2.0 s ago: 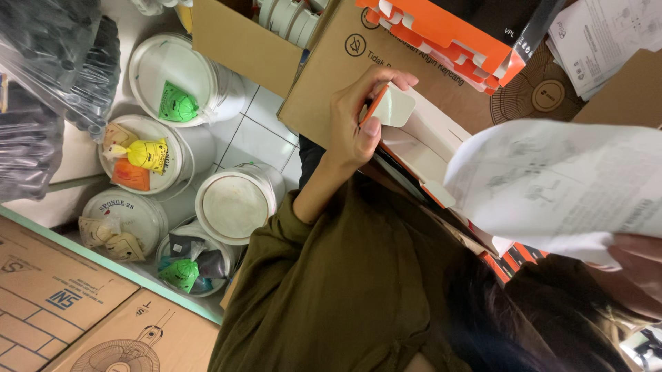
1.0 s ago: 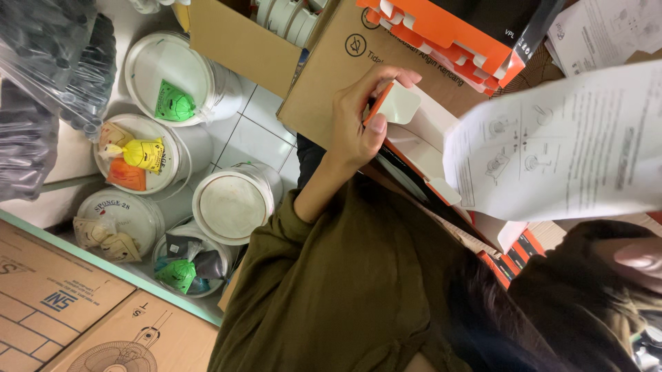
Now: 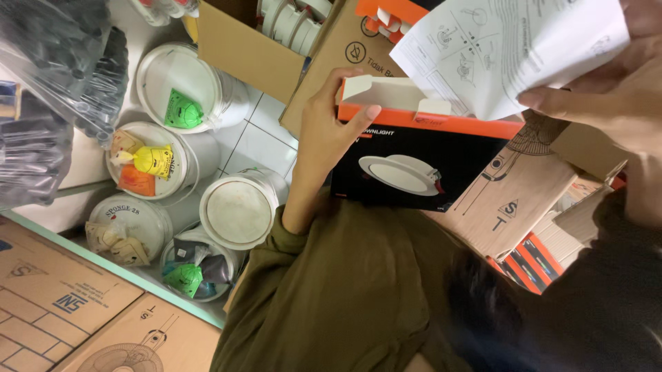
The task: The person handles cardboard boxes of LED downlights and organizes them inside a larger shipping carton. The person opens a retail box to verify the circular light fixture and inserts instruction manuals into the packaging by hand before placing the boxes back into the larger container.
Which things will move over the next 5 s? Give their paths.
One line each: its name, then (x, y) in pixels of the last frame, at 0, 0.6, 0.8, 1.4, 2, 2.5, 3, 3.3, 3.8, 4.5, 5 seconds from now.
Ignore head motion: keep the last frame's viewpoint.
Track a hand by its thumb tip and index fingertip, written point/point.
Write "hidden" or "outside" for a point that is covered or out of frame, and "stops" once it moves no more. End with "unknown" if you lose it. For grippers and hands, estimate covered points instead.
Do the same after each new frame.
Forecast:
black and orange 18W downlight box: (419, 157) (407, 169) (417, 176) (426, 183) (432, 184) (429, 182) (430, 185) (430, 185) (434, 194) (436, 203) (435, 205)
white instruction sheet: (507, 52) (490, 62) (492, 122) (518, 149) (503, 135) (485, 105) (482, 131) (487, 143) (518, 127) (476, 175) (490, 175)
left hand: (381, 105)/(361, 75) (379, 117)/(365, 97) (388, 124)/(374, 103) (391, 136)/(382, 109) (393, 131)/(383, 107) (390, 123)/(381, 101) (395, 129)/(385, 108) (391, 138)/(383, 112) (386, 148)/(383, 117) (393, 150)/(389, 116) (389, 144)/(387, 117)
right hand: (536, 89)/(540, 59) (455, 133)/(455, 87) (464, 153)/(451, 118) (508, 170)/(497, 150) (491, 167)/(485, 148) (469, 139)/(462, 115) (466, 153)/(467, 144) (475, 167)/(467, 153) (503, 158)/(485, 135) (504, 190)/(494, 168) (526, 195)/(509, 163)

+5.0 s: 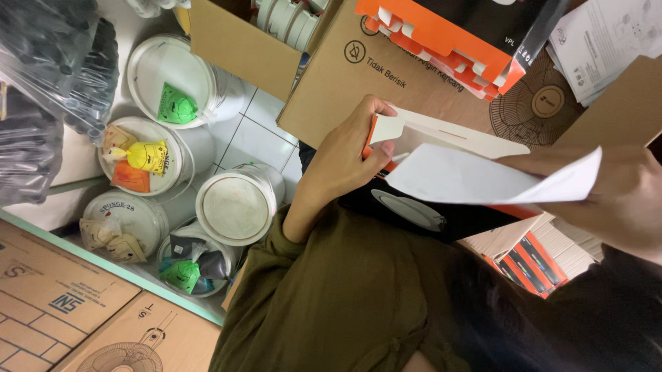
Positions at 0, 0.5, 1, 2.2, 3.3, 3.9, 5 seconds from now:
black and orange 18W downlight box: (434, 209) (430, 194) (429, 192) (433, 188) (429, 185) (433, 181) (470, 148)
white instruction sheet: (491, 178) (477, 148) (459, 121) (465, 124) (427, 156) (419, 154) hidden
left hand: (388, 145)/(386, 116) (390, 141)/(387, 113) (386, 136)/(380, 110) (379, 130)/(380, 106) (380, 130)/(381, 110) (369, 130)/(381, 112) (406, 154)/(392, 128)
right hand: (528, 198)/(511, 165) (475, 186)/(478, 176) (503, 179)/(495, 170) (519, 122)/(537, 107) (484, 166)/(473, 154) (512, 180)/(498, 133) (532, 174)/(549, 158)

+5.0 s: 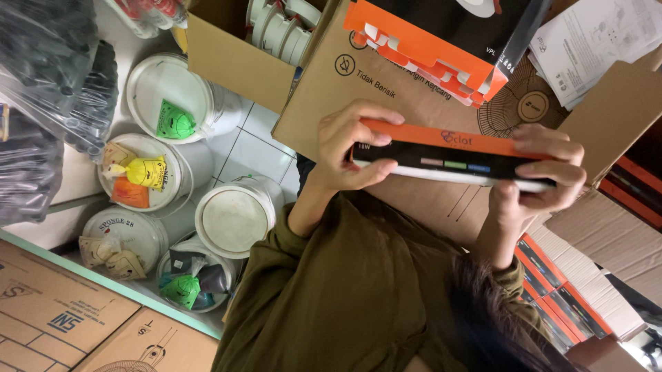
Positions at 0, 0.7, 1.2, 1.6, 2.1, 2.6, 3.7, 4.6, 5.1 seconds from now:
black and orange 18W downlight box: (455, 155) (460, 147) (461, 135) (454, 146) (449, 153) (450, 148) (446, 143) (430, 142) (398, 162)
left hand: (394, 162)/(380, 137) (392, 145)/(390, 139) (394, 126)/(391, 121) (382, 138)/(371, 130) (382, 141)/(374, 130) (391, 137)/(382, 130) (391, 131)/(381, 126) (364, 137)/(362, 107) (333, 157)/(335, 129)
right hand: (515, 178)/(531, 163) (491, 164)/(492, 163) (481, 165)/(505, 160) (497, 168)/(501, 154) (473, 199)/(484, 175) (451, 177)/(462, 165) (443, 160)/(479, 131) (488, 142)/(472, 135) (463, 167)/(453, 160)

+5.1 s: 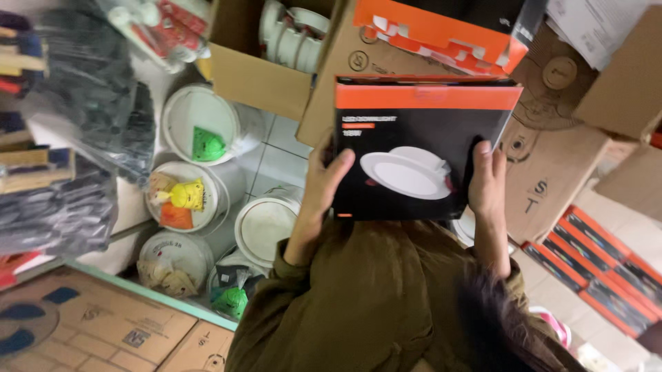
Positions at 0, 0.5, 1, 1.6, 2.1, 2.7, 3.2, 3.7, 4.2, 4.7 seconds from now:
black and orange 18W downlight box: (417, 150) (508, 183) outside outside outside outside outside stops
round white LED downlight: (270, 29) (270, 29) (270, 29) (270, 29) (270, 29) (270, 29) (270, 29) (270, 29) (270, 29) (296, 52)
left hand: (352, 153)/(352, 127) (423, 178)/(425, 140) outside outside (621, 121)/(623, 103) (611, 140)/outside outside (452, 225)/(460, 212) (246, 125)/(249, 116) (276, 24)/(258, 9)
right hand: (485, 146)/(474, 142) (535, 211)/(544, 189) outside outside outside outside outside (477, 203)/(472, 184) (282, 149)/(273, 130) (256, 64)/(264, 50)

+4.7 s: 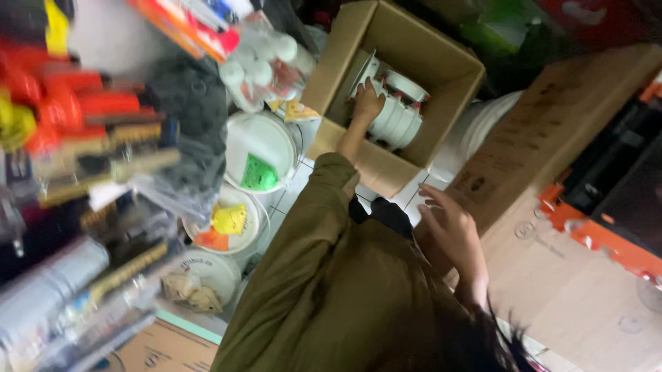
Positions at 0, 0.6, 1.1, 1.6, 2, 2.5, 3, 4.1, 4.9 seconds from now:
round white LED downlight: (364, 76) (416, 68) (442, 96) (545, 325) outside outside outside outside outside
black and orange 12W downlight box: (626, 186) (626, 186) (626, 186) (626, 186) (626, 186) (626, 186) (626, 186) outside (625, 298)
left hand: (387, 89)/(367, 64) (401, 71)/(402, 65) (433, 102)/(431, 91) (515, 307)/(504, 287) outside outside/(593, 369) (600, 352)/(608, 330) (593, 345)/(589, 314) (547, 350)/(544, 331)
right hand: (419, 209)/(423, 186) (408, 124)/(409, 119) (428, 122)/(449, 111) (451, 296)/(527, 265) outside outside outside outside (624, 321)/(625, 317)

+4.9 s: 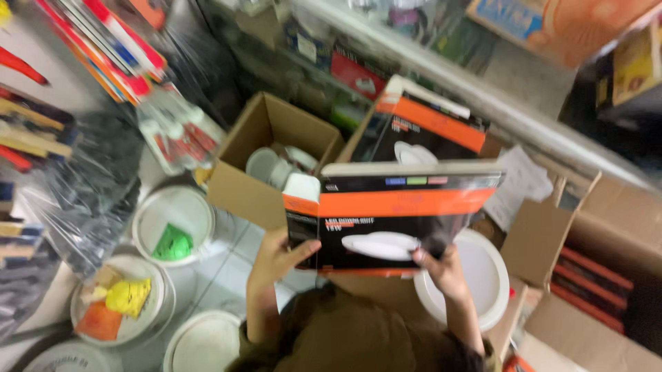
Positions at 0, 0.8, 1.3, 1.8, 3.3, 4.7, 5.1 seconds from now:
black and orange 12W downlight box: (398, 219) (376, 228) (376, 234) (388, 229) (415, 216) (399, 220) (415, 228)
left hand: (315, 243)/(315, 230) (326, 217)/(324, 206) (327, 221)/(323, 208) (290, 255)/(311, 196) (316, 186)/(311, 166) (353, 242)/(330, 220) (358, 262)/(343, 238)
right hand: (414, 251)/(418, 252) (421, 225)/(418, 231) (419, 230)/(416, 232) (446, 251)/(473, 191) (490, 206)/(491, 185) (436, 235)/(452, 240) (454, 253)/(471, 237)

